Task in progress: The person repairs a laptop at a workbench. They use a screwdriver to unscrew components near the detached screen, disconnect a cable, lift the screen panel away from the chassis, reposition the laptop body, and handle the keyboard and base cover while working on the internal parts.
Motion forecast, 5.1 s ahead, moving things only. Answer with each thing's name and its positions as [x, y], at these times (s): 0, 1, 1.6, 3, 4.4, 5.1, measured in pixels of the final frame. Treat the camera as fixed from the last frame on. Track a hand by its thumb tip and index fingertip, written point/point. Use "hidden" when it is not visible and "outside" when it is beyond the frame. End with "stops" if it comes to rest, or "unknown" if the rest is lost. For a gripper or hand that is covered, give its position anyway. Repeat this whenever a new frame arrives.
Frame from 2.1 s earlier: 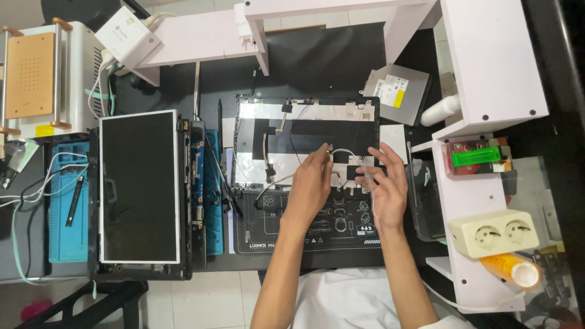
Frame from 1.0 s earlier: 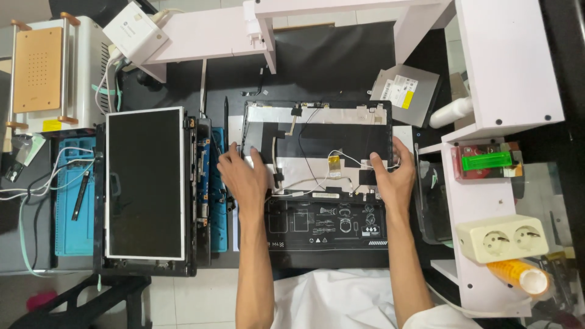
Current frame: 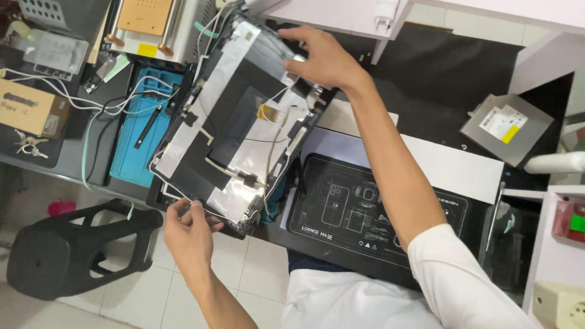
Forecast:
foil-lined laptop lid cover with cables: [239, 123] [212, 138] [212, 140] [220, 152] [319, 169] [457, 197]
laptop chassis stacked with screen panel: [215, 218] [215, 218] [265, 158] [272, 176] [344, 239] [436, 292]
left hand: [197, 203]/[194, 201] [190, 215]/[194, 212] [186, 207]/[200, 199] [187, 215]/[198, 206] [238, 199]/[235, 185] [353, 169]/[348, 159]
right hand: [286, 67]/[280, 32] [247, 84]/[260, 69] [247, 99]/[262, 95] [257, 109]/[277, 115] [407, 177]/[397, 162] [560, 288]/[539, 254]

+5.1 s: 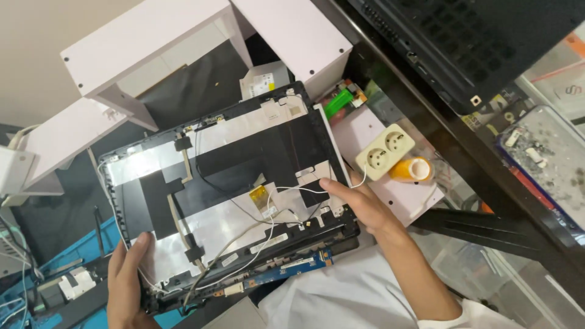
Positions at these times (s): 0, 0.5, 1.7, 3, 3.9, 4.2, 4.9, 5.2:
foil-lined laptop lid cover with cables: [227, 187] [230, 198] [236, 183] [250, 197] stops
laptop chassis stacked with screen panel: [265, 265] [260, 259] [269, 236] [280, 236] stops
black laptop with vented base: [484, 41] [484, 41] [484, 41] [484, 41] [463, 50] [468, 51] [475, 59] [465, 61]
blue-rimmed tray of screws: [548, 164] [548, 164] [548, 164] [548, 164] [548, 164] [548, 164] [548, 164] [579, 196]
left hand: [143, 238]/[147, 229] [164, 247]/[168, 238] [192, 220]/[172, 230] [254, 125]/[247, 125] outside outside [412, 27]/[416, 9] [407, 29]/[412, 10]
right hand: [325, 185]/[317, 166] [301, 191]/[297, 175] [292, 172]/[309, 150] [451, 150]/[504, 124] [496, 120]/[540, 94] [500, 121]/[549, 94] [518, 233]/outside [524, 233]/outside

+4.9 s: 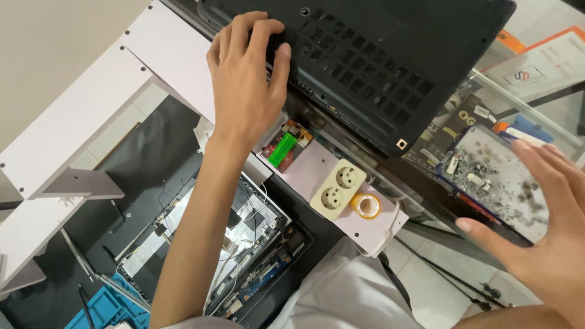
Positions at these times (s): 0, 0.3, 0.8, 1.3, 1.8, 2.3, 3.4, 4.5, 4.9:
black laptop with vented base: [375, 46] [369, 48] [375, 45] [378, 42] [371, 48] [371, 48] [371, 48] [353, 32] [346, 75]
blue-rimmed tray of screws: [498, 183] [503, 176] [500, 161] [488, 163] [443, 202] [246, 182] [163, 89] [192, 81] [192, 81]
left hand: [285, 48]/[279, 30] [282, 51]/[276, 31] [279, 52]/[273, 31] [269, 63]/[263, 39] [230, 87]/[226, 70] [200, 147]/[218, 146] [131, 87]/[136, 85] outside [153, 40]/[173, 81]
right hand: [467, 217]/[520, 149] [482, 207]/[544, 155] [482, 191]/[538, 132] [472, 191]/[525, 139] [440, 236]/[474, 167] [265, 211]/[260, 147] [169, 121]/[166, 72] [420, 96]/[428, 65] [414, 141]/[460, 71]

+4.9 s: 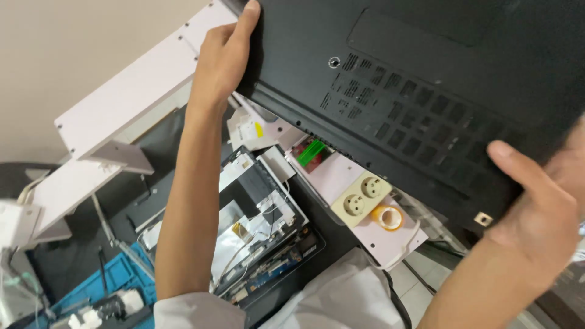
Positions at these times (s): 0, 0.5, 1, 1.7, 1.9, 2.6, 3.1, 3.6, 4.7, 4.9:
foil-lined laptop lid cover with cables: [236, 215] [236, 215] [236, 215] [236, 215] [236, 215] [223, 206] [238, 199] [236, 194] [172, 234] [217, 224]
laptop chassis stacked with screen panel: [270, 263] [270, 263] [270, 263] [270, 263] [270, 263] [270, 263] [255, 253] [255, 250] [216, 283] [252, 271]
black laptop with vented base: [420, 82] [226, 154] [170, 250] outside [100, 323] [92, 308] stops
left hand: [253, 8]/[253, 52] [80, 220]/[97, 212] outside/[137, 328] outside outside [140, 269]/[137, 266] [176, 236]/[164, 245] [174, 228]/[184, 240] [107, 294]/[126, 301] [155, 275]/[170, 284]
right hand: [492, 154]/[560, 94] [318, 167]/[323, 117] [199, 212]/[197, 186] [80, 279]/[67, 262] [85, 272]/[70, 256] [248, 163]/[254, 137] [281, 175]/[295, 160] [282, 168]/[295, 155] [209, 199]/[222, 172] [254, 193]/[264, 167]

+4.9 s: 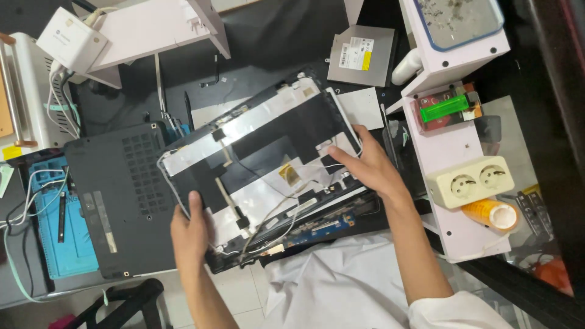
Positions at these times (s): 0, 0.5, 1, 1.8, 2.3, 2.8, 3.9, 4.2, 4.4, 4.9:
foil-lined laptop lid cover with cables: [261, 166] [288, 169] [288, 171] [264, 168] [249, 147] [488, 125] [549, 258] [554, 243] [556, 227] hidden
laptop chassis stacked with screen panel: [297, 227] [318, 230] [316, 230] [291, 234] [282, 237] [352, 235] [390, 290] [412, 291] [416, 282] hidden
left hand: [194, 194]/[199, 207] [226, 192]/[231, 204] [223, 195]/[229, 202] [193, 193]/[199, 198] [143, 166]/[158, 175] [424, 36]/[410, 46] [557, 187]/[521, 164] [561, 170]/[521, 147] [556, 158]/[521, 136] [444, 144]/[435, 117]
right hand: [330, 151]/[343, 128] [357, 155]/[369, 139] [354, 159]/[369, 141] [339, 154]/[339, 150] [389, 166]/[387, 132] outside outside outside outside [557, 282]/[567, 266]

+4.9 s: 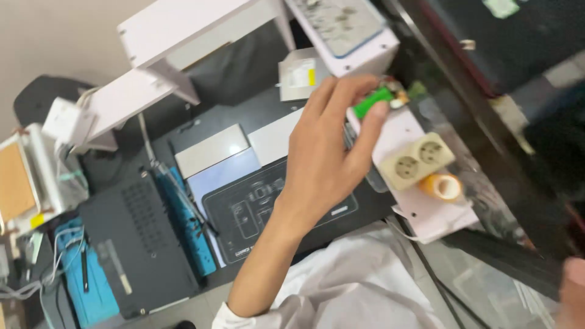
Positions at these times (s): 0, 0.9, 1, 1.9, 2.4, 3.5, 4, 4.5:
black laptop with vented base: [139, 245] [39, 267] [49, 259] [121, 214] [235, 158] [230, 153] [231, 161] [231, 161]
long metal hinge bracket: [183, 196] [183, 196] [183, 196] [183, 196] [183, 196] [183, 196] [156, 174] [145, 159]
left hand: [381, 110]/[371, 87] [115, 305]/[102, 323] [117, 307]/[113, 317] [113, 267]/[96, 267] [173, 180]/[167, 172] [162, 183]/[148, 182] [147, 205]/[140, 209] [122, 212]/[118, 214]
right hand: [540, 228]/[551, 212] [61, 203]/[50, 178] [67, 204]/[60, 174] [187, 158]/[206, 144] [301, 141]/[323, 133] [274, 136]/[287, 115] [133, 198]/[129, 189] [115, 204]/[125, 196]

